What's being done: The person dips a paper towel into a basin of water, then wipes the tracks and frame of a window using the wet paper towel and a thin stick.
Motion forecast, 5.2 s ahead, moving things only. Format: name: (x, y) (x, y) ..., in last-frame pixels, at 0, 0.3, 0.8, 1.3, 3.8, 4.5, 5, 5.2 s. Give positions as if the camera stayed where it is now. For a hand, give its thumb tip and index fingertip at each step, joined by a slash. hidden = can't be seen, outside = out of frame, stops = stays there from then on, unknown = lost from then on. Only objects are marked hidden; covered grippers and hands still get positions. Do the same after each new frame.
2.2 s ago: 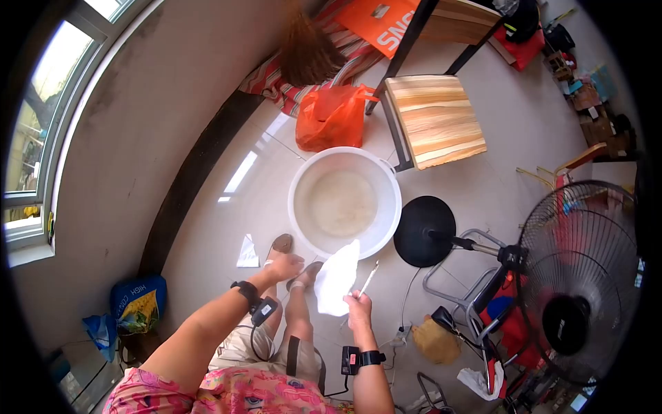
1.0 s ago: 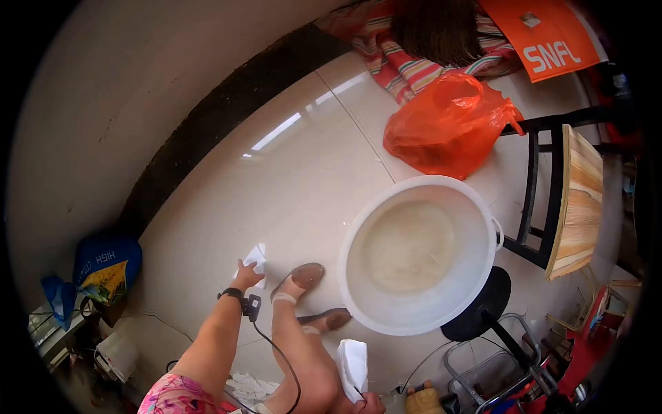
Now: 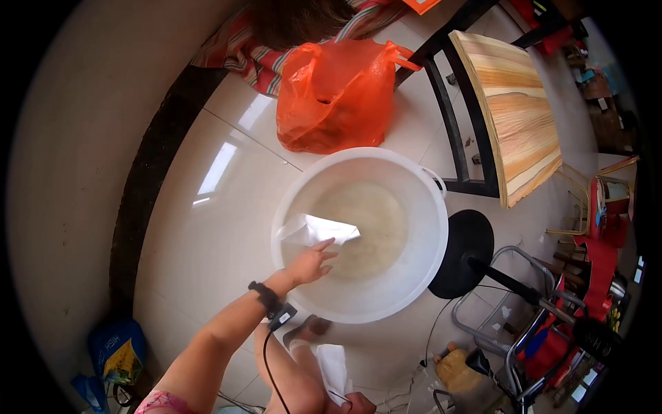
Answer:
white paper towel: (319, 231) (366, 223) (396, 229) (391, 225) hidden hidden hidden hidden
white paper towel: (332, 371) (343, 370) (346, 371) (349, 369) hidden hidden hidden hidden
thin metal stick: (340, 397) (349, 399) (355, 398) (358, 396) hidden hidden hidden hidden
left hand: (327, 268)/(335, 250) (321, 254)/(329, 235) (325, 252)/(329, 227) (321, 247)/(323, 238) unknown
right hand: (348, 402)/(346, 400) (355, 404)/(354, 401) (360, 403)/(358, 399) (363, 401)/(361, 398) unknown

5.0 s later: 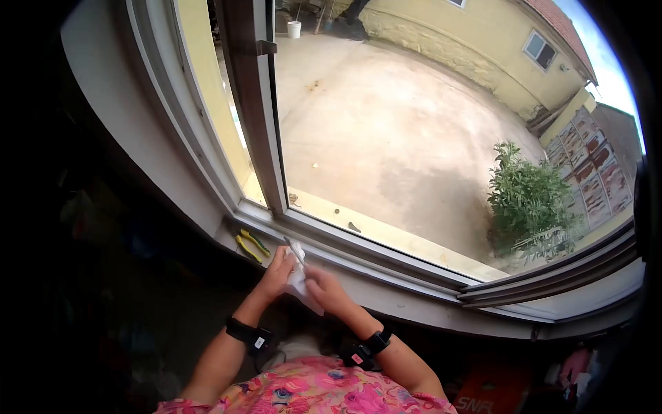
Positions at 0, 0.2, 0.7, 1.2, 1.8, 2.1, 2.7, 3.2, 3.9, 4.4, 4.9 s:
white paper towel: (296, 252) (287, 240) (317, 251) (352, 269) (378, 284) (398, 273) (441, 286) (456, 293) (391, 274) (394, 274) (398, 277)
white paper towel: (302, 287) (292, 274) (307, 280) (329, 288) (343, 299) (366, 299) (403, 302) (306, 279) (265, 279) (252, 284) (228, 288)
thin metal stick: (298, 257) (303, 246) (346, 270) (377, 273) (395, 276) (414, 289) (453, 317) (461, 296) (403, 276) (414, 277) (412, 279)
left hand: (286, 255)/(290, 252) (287, 249)/(287, 245) (311, 255)/(311, 251) (343, 265)/(343, 265) (352, 271)/(352, 271) (384, 273)/(381, 273) (421, 278)/(420, 270) (304, 248)/(305, 239) (251, 249)/(252, 242) (237, 256)/(238, 250) (210, 263)/(210, 256)
right hand: (313, 284)/(306, 279) (314, 266)/(309, 257) (351, 286)/(352, 282) (369, 290)/(371, 290) (394, 288)/(396, 290) (413, 302)/(414, 302) (454, 333)/(456, 328) (463, 304)/(461, 304) (410, 288)/(408, 285) (423, 282)/(418, 278) (418, 282)/(413, 278)

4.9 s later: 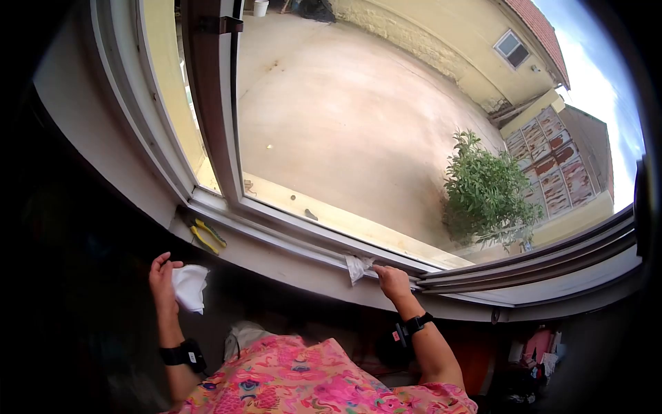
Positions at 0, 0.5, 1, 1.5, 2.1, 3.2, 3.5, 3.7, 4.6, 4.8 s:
white paper towel: (357, 267) (205, 210) (201, 208) (193, 205) (218, 214) (201, 200) (217, 199) (217, 190) (219, 197) (216, 197)
white paper towel: (189, 287) (161, 313) (158, 313) (154, 311) (146, 289) (236, 254) (282, 274) (304, 283) stops
thin metal stick: (371, 268) (304, 243) (232, 213) (235, 213) (238, 214) (239, 223) (291, 248) (319, 258) stops
left hand: (169, 262)/(169, 254) (136, 296)/(134, 290) (132, 298)/(131, 291) (130, 296)/(128, 289) (125, 271)/(124, 265) (213, 216)/(213, 212) (215, 200)/(212, 201) (213, 190)/(213, 189) (213, 197)/(213, 197) (210, 204)/(210, 201)
right hand: (377, 272)/(372, 267) (229, 220)/(228, 216) (245, 225)/(246, 224) (213, 209)/(215, 210) (246, 226)/(246, 223) (239, 246)/(240, 235) (289, 267)/(289, 258) (313, 277)/(314, 267) stops

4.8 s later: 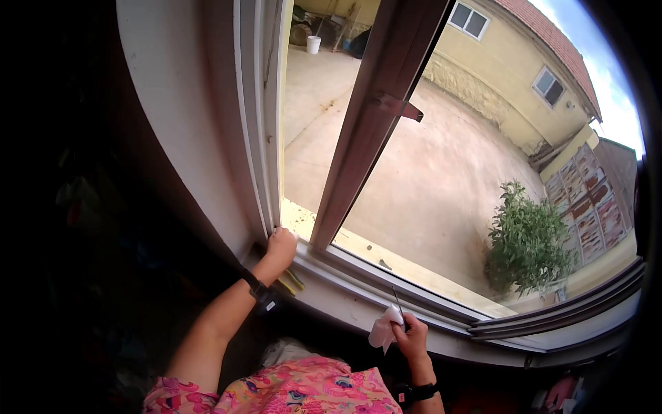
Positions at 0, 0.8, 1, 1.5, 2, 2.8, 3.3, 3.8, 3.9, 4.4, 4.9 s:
white paper towel: (300, 241) (290, 238) (319, 258) (334, 266) (347, 271) (397, 292) (392, 291) (456, 318) (467, 322) (473, 325) (464, 319)
white paper towel: (385, 328) (398, 339) (402, 343) (424, 349) (421, 344) (358, 327) (278, 303) (290, 302) (289, 302) (291, 298) (303, 296)
thin metal stick: (400, 308) (412, 321) (414, 326) (438, 334) (431, 325) (360, 299) (396, 300) (461, 326) (471, 329) (475, 332) (458, 330)
left hand: (290, 245)/(289, 243) (300, 257)/(298, 250) (334, 277)/(330, 270) (329, 280)/(328, 263) (351, 282)/(340, 272) (361, 329)/(360, 312) (279, 296)/(273, 289) (290, 295)/(284, 287) (288, 294)/(283, 286) (289, 291)/(285, 283) (303, 289)/(299, 280)
right hand: (394, 323)/(397, 316) (407, 334)/(409, 327) (411, 339)/(413, 332) (433, 344)/(435, 339) (429, 339)/(431, 332) (368, 320)/(366, 312) (402, 309)/(396, 299) (464, 330)/(460, 327) (473, 333)/(470, 333) (477, 339)/(474, 341) (459, 336)/(456, 338)

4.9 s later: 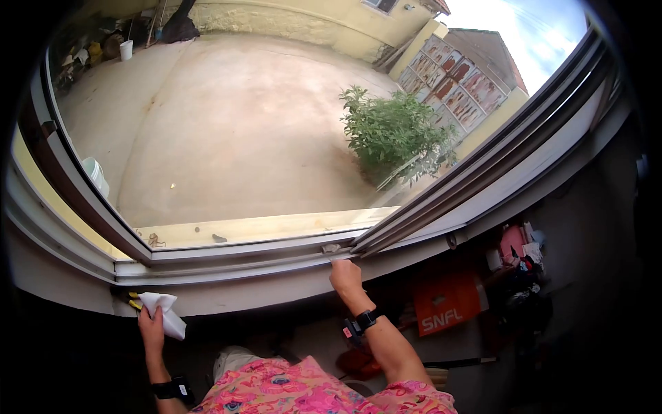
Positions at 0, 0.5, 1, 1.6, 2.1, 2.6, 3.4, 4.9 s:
white paper towel: (331, 248) (343, 246) (343, 246) (311, 250) (344, 245) (305, 251) (315, 249) (267, 256)
thin metal stick: (333, 261) (350, 255) (355, 253) (319, 260) (353, 252) (320, 261) (327, 257) (280, 267)
right hand: (338, 267)/(337, 269) (354, 265)/(353, 266) (361, 260)/(360, 263) (327, 269)/(325, 267) (357, 259)/(358, 261) (327, 268)/(324, 267) (337, 266)/(336, 264) (285, 275)/(286, 272)

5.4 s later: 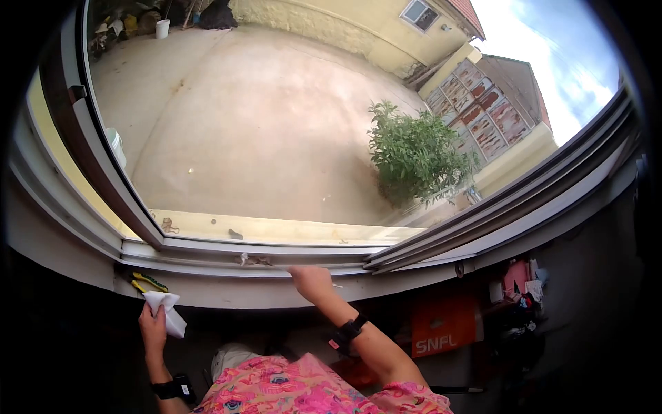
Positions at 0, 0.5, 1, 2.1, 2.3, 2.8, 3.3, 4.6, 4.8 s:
white paper towel: (251, 260) (260, 260) (272, 262) (126, 250) (129, 250) (252, 265) (328, 266) (129, 249) (123, 245)
white paper towel: (167, 312) (161, 317) (157, 322) (142, 363) (140, 363) (152, 340) (166, 324) (124, 364) (125, 361)
thin metal stick: (281, 268) (270, 263) (292, 265) (159, 256) (140, 253) (272, 266) (338, 273) hidden hidden
left hand: (160, 307)/(155, 298) (155, 311)/(148, 303) (151, 317)/(144, 311) (136, 359)/(133, 360) (134, 361)/(133, 362) (146, 337)/(140, 332) (159, 321)/(152, 313) (119, 363)/(118, 362) (119, 361)/(119, 361)
right hand: (295, 274)/(289, 270) (278, 267)/(272, 263) (302, 269)/(297, 265) (137, 260)/(138, 261) (149, 261)/(149, 260) (286, 271)/(278, 267) (345, 279)/(340, 276) (137, 254)/(139, 253) (131, 251)/(132, 248)

